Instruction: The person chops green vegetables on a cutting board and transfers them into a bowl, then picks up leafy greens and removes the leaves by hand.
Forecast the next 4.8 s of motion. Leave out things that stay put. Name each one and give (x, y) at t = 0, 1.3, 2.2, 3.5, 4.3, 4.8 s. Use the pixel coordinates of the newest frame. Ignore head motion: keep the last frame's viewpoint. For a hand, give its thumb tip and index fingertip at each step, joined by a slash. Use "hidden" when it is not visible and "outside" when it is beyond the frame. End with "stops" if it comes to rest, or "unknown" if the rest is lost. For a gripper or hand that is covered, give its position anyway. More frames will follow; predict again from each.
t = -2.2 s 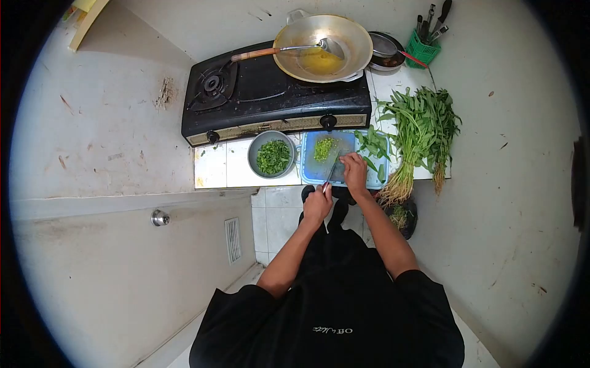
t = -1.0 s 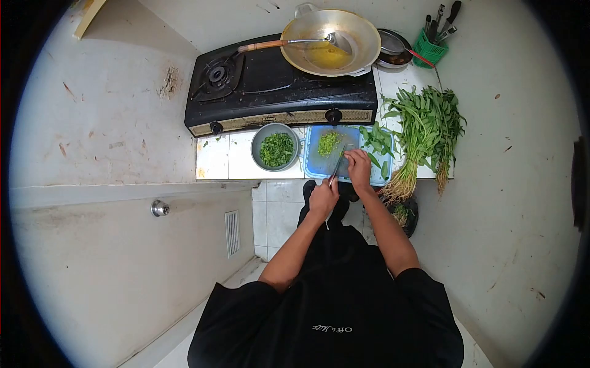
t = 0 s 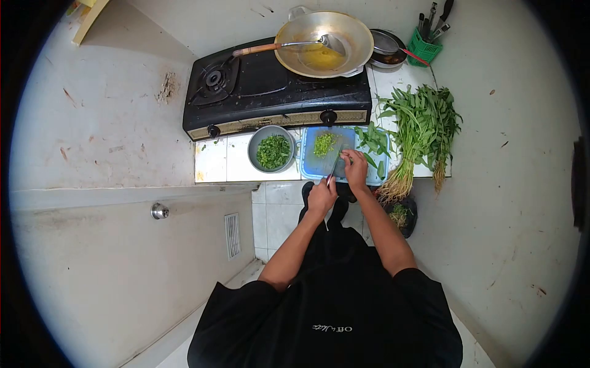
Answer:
left hand: (333, 176)/(327, 182) (332, 174)/(326, 179) (336, 172)/(328, 178) (334, 168)/(328, 176) (332, 164)/(326, 171) (336, 167)/(330, 174)

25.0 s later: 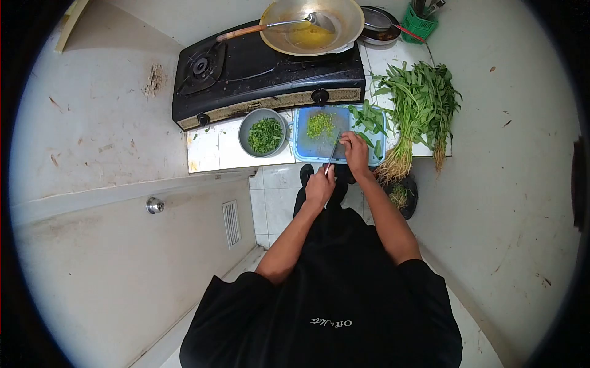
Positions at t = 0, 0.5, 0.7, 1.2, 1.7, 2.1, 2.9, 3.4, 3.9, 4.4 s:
left hand: (332, 165)/(325, 172) (333, 158)/(326, 165) (333, 159)/(326, 164) (336, 158)/(326, 163) (331, 162)/(324, 169) (334, 154)/(327, 161) (336, 153)/(330, 159) (333, 152)/(326, 158) (337, 154)/(330, 161) (332, 163)/(325, 169)

